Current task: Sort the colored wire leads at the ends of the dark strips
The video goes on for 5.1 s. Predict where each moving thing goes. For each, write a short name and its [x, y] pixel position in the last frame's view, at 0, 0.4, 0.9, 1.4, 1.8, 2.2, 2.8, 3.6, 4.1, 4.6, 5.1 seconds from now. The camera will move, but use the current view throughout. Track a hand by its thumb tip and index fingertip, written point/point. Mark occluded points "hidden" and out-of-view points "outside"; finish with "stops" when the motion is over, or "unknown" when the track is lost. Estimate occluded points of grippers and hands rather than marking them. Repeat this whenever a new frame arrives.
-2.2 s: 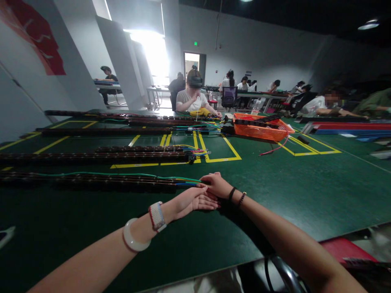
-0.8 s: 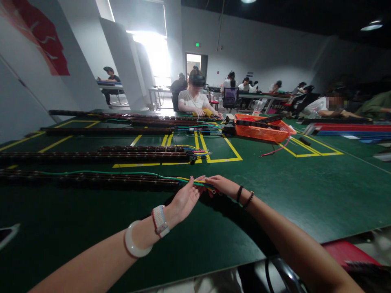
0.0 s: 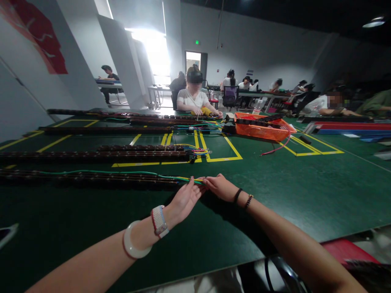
long green wire lead: [185, 180] [185, 180] [185, 180] [184, 179] [184, 178] [186, 175] stops
yellow wire lead: [188, 179] [188, 181] [190, 181] [197, 183] [198, 183] [198, 184] [198, 185] [196, 184] [195, 179] stops
right hand: [203, 182]/[203, 186] [206, 187]/[205, 187] [211, 204]/[208, 186] [211, 203]/[206, 195] [205, 199]/[211, 196] [210, 175]/[212, 177] [215, 171]/[209, 172] [210, 193]/[208, 189] [209, 182]/[209, 181] [209, 178]/[209, 175] [207, 197]/[206, 190]

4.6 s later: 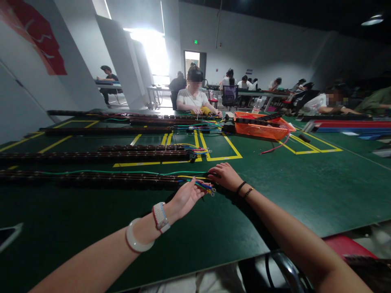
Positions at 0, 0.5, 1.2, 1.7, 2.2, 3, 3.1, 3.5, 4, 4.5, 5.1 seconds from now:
bunch of colored wire leads: [203, 186] [201, 185] [201, 187] [201, 187] [198, 183] [191, 184] [191, 183] [198, 185] [193, 182] stops
left hand: [197, 178]/[204, 180] [198, 179]/[205, 182] [197, 179]/[204, 185] [197, 179]/[203, 185] [201, 179]/[210, 192] [214, 193]/[211, 219] [215, 194]/[211, 218] [215, 195]/[211, 217] [216, 195]/[211, 217] [216, 196]/[211, 218] [214, 192]/[212, 214]
right hand: [209, 177]/[209, 174] [208, 195]/[206, 189] [206, 184]/[213, 187] [209, 190]/[215, 186] [208, 187]/[212, 187] [206, 200]/[209, 196] [206, 191]/[210, 191] [205, 177]/[207, 171] [197, 189]/[205, 183] [196, 189]/[200, 184] [198, 183]/[201, 179]

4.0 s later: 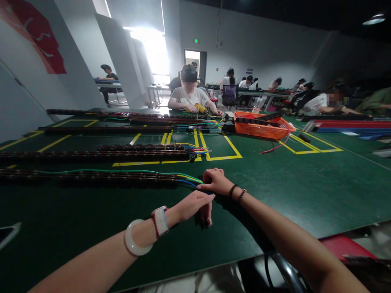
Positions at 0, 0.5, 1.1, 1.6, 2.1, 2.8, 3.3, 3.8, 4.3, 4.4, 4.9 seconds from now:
bunch of colored wire leads: [192, 181] [192, 181] [193, 179] [194, 181] [194, 178] [201, 182] [200, 181] [197, 180] [203, 183] stops
left hand: [215, 195]/[210, 217] [216, 196]/[210, 218] [214, 192]/[211, 213] [212, 191]/[211, 210] [203, 178]/[212, 183] [196, 175]/[204, 176] [197, 176]/[205, 174] [199, 177]/[207, 175] stops
right hand: [197, 189]/[204, 182] [195, 189]/[200, 184] [197, 183]/[200, 179] [201, 185]/[210, 189] [203, 179]/[207, 182] [204, 175]/[206, 180] [200, 185]/[199, 185] [205, 185]/[202, 184] [214, 199]/[225, 190] [216, 200]/[227, 196] [212, 204]/[218, 209]

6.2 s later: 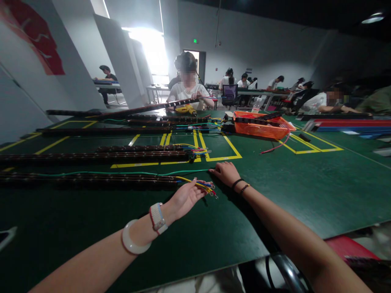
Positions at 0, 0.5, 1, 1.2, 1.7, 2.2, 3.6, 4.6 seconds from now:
bunch of colored wire leads: [203, 186] [203, 186] [203, 186] [203, 186] [203, 186] [203, 186] [201, 188] [193, 183]
yellow wire lead: [197, 183] [197, 183] [198, 183] [198, 183] [196, 175] stops
left hand: [197, 179]/[205, 181] [198, 180]/[205, 181] [197, 180]/[203, 180] [197, 179]/[204, 181] [197, 179]/[206, 180] [197, 180]/[205, 181] [197, 180]/[204, 186] [207, 184]/[214, 204]
right hand: [209, 170]/[217, 173] [211, 183]/[220, 183] [211, 197]/[217, 204] [213, 196]/[218, 203] [213, 176]/[221, 184] [209, 177]/[215, 179] [208, 185]/[214, 188] [209, 187]/[211, 187]

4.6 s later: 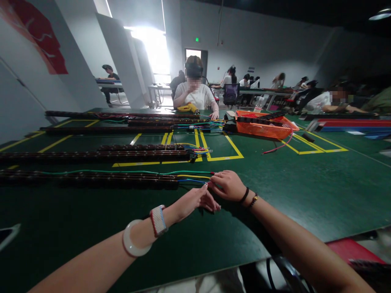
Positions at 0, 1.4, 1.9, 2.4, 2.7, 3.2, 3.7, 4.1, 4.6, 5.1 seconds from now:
long green wire lead: [188, 171] [188, 171] [186, 176] [185, 177] [185, 176] [184, 174] [184, 178] stops
yellow wire lead: [196, 177] [196, 177] [193, 180] [192, 181] [192, 179] [194, 180] [196, 181] [196, 180] [196, 178] [188, 178]
left hand: [208, 184]/[216, 204] [215, 196]/[211, 220] [216, 197]/[212, 220] [217, 197]/[213, 219] [213, 191]/[217, 209] [198, 176]/[207, 180] [195, 175]/[203, 175] [195, 175]/[205, 174] [196, 175]/[205, 176] [198, 176]/[205, 178]
right hand: [210, 186]/[212, 187] [209, 177]/[212, 170] [198, 190]/[203, 182] [197, 191]/[200, 186] [196, 184]/[201, 184] [202, 180]/[203, 181] [200, 182]/[201, 180] [203, 178]/[201, 184] [204, 182]/[203, 180] [204, 184]/[201, 179]

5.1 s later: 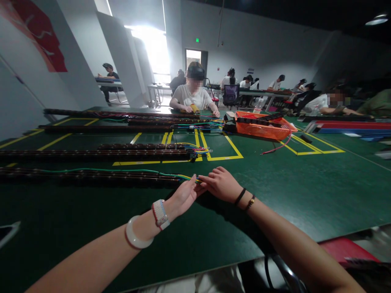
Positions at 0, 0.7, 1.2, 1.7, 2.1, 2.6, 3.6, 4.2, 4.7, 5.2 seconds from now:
bunch of colored wire leads: [194, 180] [204, 182] [204, 181] [206, 182] [206, 182] [206, 182] [206, 182] [205, 182] [204, 181] [204, 184]
long green wire lead: [184, 177] [187, 177] [186, 175] [192, 168] [188, 168] stops
yellow wire lead: [189, 177] [199, 180] [200, 180] [199, 180] [199, 180] [199, 180] [196, 174] stops
right hand: [205, 183]/[201, 179] [220, 199]/[218, 211] [218, 181]/[221, 193] [216, 170]/[219, 177] [214, 167]/[216, 172] [214, 176]/[219, 178] [210, 174]/[218, 179] [213, 191]/[213, 179] [209, 179]/[213, 182] [208, 180]/[214, 183]

